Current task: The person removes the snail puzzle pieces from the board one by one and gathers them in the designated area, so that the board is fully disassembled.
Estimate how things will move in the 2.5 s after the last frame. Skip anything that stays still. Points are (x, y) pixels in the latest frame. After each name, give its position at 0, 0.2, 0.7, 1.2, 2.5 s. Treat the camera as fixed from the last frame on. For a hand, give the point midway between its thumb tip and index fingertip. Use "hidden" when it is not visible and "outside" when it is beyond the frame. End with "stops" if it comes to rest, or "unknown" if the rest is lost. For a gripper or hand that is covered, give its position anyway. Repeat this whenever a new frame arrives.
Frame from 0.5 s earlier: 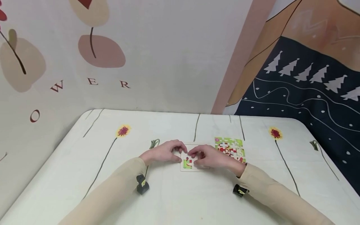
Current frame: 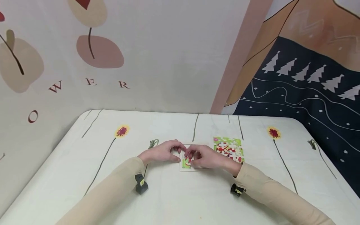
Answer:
green and red puzzle piece: (187, 162) (187, 163) (194, 162) (207, 159) (217, 161)
right hand: (184, 160) (185, 158) (191, 156) (205, 153) (214, 156)

